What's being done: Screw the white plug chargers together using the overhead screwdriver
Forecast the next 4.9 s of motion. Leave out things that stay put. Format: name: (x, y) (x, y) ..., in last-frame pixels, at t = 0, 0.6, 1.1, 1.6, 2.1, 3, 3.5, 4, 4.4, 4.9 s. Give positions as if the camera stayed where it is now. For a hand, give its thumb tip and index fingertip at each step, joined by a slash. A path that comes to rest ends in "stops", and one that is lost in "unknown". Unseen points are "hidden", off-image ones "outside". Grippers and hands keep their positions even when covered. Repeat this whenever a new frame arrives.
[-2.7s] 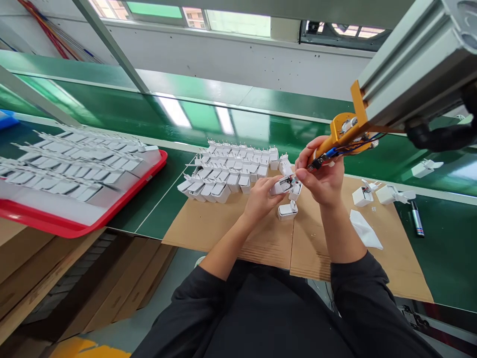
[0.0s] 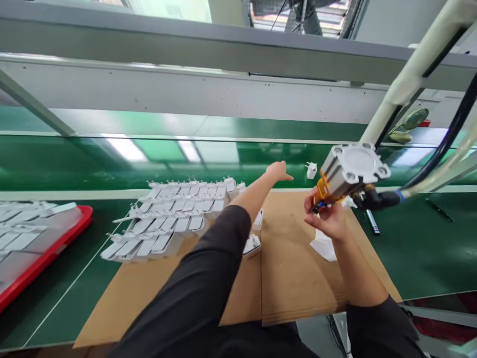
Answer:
orange and silver overhead pneumatic tool: (335, 180) (351, 196) (352, 186) (351, 179) (348, 185) (351, 192) (356, 198) (350, 214) (352, 210) (354, 211)
white plug charger: (312, 171) (319, 212) (325, 248) (327, 270) (324, 262) (321, 268) (311, 261) (301, 283) (295, 282) (293, 278)
right hand: (301, 212)/(308, 193) (323, 231)/(322, 214) (328, 233)/(330, 207) (326, 231)/(327, 204) (315, 242)/(320, 212) (314, 245)/(319, 219) (314, 254)/(322, 221) (297, 282)/(302, 235) (295, 276)/(302, 236) (294, 275)/(301, 238)

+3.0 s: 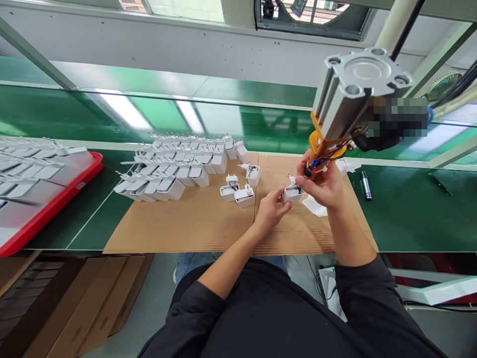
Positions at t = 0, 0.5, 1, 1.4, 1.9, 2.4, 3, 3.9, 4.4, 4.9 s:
orange and silver overhead pneumatic tool: (334, 129) (337, 133) (323, 137) (325, 132) (326, 131) (325, 128) (333, 126) (298, 128) (265, 107) (260, 93)
white plug charger: (293, 193) (289, 193) (276, 201) (273, 198) (273, 197) (277, 197) (255, 202) stops
white plug charger: hidden hidden hidden hidden hidden hidden hidden (202, 200) (210, 205) (219, 203)
left hand: (291, 201)/(291, 188) (287, 204)/(287, 191) (293, 207)/(285, 191) (288, 206)/(282, 191) (288, 205)/(282, 189) (289, 205)/(283, 191) (258, 211)/(255, 192) (212, 211)/(208, 200) (227, 208)/(221, 201) (236, 211)/(231, 196)
right hand: (292, 181)/(302, 164) (290, 186)/(304, 165) (267, 197)/(281, 169) (267, 195)/(280, 169) (267, 196)/(279, 170) (268, 196)/(280, 168) (281, 186)/(290, 162) (264, 175)/(271, 151) (213, 191)/(229, 157) (189, 201)/(215, 163)

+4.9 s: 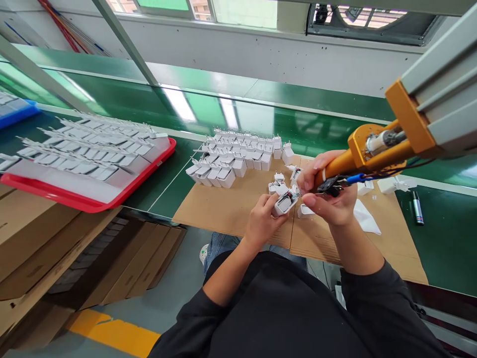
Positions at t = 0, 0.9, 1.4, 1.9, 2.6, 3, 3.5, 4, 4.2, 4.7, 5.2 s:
orange and silver overhead pneumatic tool: (410, 124) (425, 136) (410, 137) (407, 146) (411, 146) (408, 143) (375, 89) (369, 89) (370, 89) stops
white plug charger: (285, 203) (277, 202) (268, 209) stops
white plug charger: hidden hidden hidden (251, 170) (254, 185) (249, 186) (256, 186) (264, 192) stops
left hand: (284, 211)/(282, 197) (280, 212)/(277, 200) (246, 171)/(235, 160) (249, 177)/(252, 167) (248, 183)/(252, 181) (254, 194)/(246, 182) (260, 194)/(256, 180) (269, 198)/(265, 184) stops
right hand: (299, 201)/(318, 171) (307, 208)/(321, 178) (321, 196)/(336, 171) (325, 194)/(341, 171) (326, 194)/(343, 170) (325, 193)/(340, 167) (271, 185)/(293, 150) (260, 183)/(285, 154) (259, 181)/(284, 153) (270, 181)/(290, 157) (267, 180)/(291, 156)

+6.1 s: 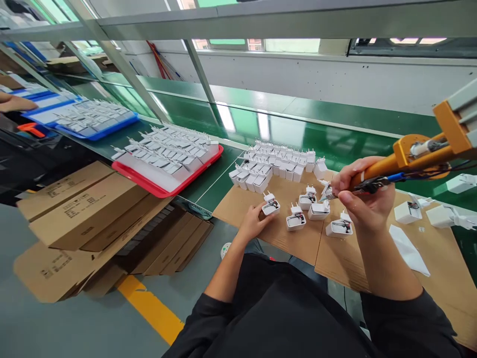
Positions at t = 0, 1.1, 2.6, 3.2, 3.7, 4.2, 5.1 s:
orange and silver overhead pneumatic tool: (449, 134) (456, 137) (420, 120) (447, 97) (456, 95) (449, 141) (460, 172)
white plug charger: hidden (242, 192) (272, 205) (279, 207) (279, 207) (252, 200) hidden
white plug charger: (461, 184) (461, 184) (461, 184) (461, 184) (461, 184) (461, 184) (344, 144)
left hand: (272, 214)/(269, 200) (249, 195)/(238, 186) (278, 211)/(271, 194) (286, 211)/(279, 193) (287, 212)/(280, 194) (254, 204)/(250, 194) (332, 153)/(328, 146)
right hand: (336, 196)/(353, 173) (353, 200)/(364, 172) (280, 201)/(304, 166) (294, 194)/(306, 162) (293, 199)/(314, 151) (347, 194)/(360, 172) (414, 193)/(416, 185)

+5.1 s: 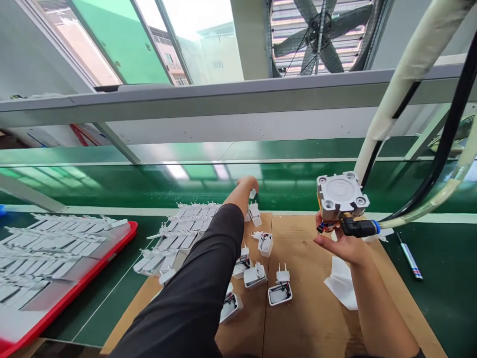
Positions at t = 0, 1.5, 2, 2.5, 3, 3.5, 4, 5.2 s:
orange and silver overhead pneumatic tool: (337, 204) outside hidden hidden hidden hidden hidden hidden
white plug charger: (253, 192) (321, 336) (310, 330) (305, 346) (306, 345) (302, 347) hidden (271, 355)
left hand: (264, 191)/(259, 185) (328, 335)/(312, 297) (313, 322)/(306, 293) (308, 324)/(304, 302) (308, 325)/(305, 304) (311, 335)/(303, 312) unknown
right hand: (311, 236)/(316, 222) (313, 337)/(326, 276) unknown

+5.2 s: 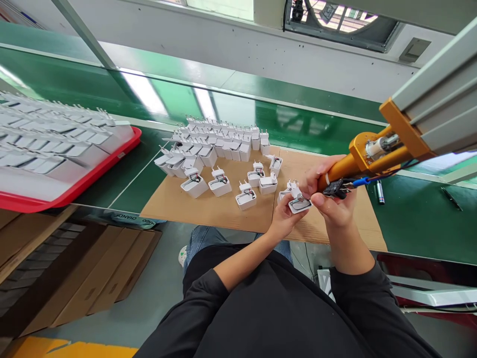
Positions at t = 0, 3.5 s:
white plug charger: (299, 204) (274, 205)
left hand: (309, 210)/(301, 197) (275, 214)/(270, 198)
right hand: (310, 198)/(318, 173) (307, 206)/(303, 186)

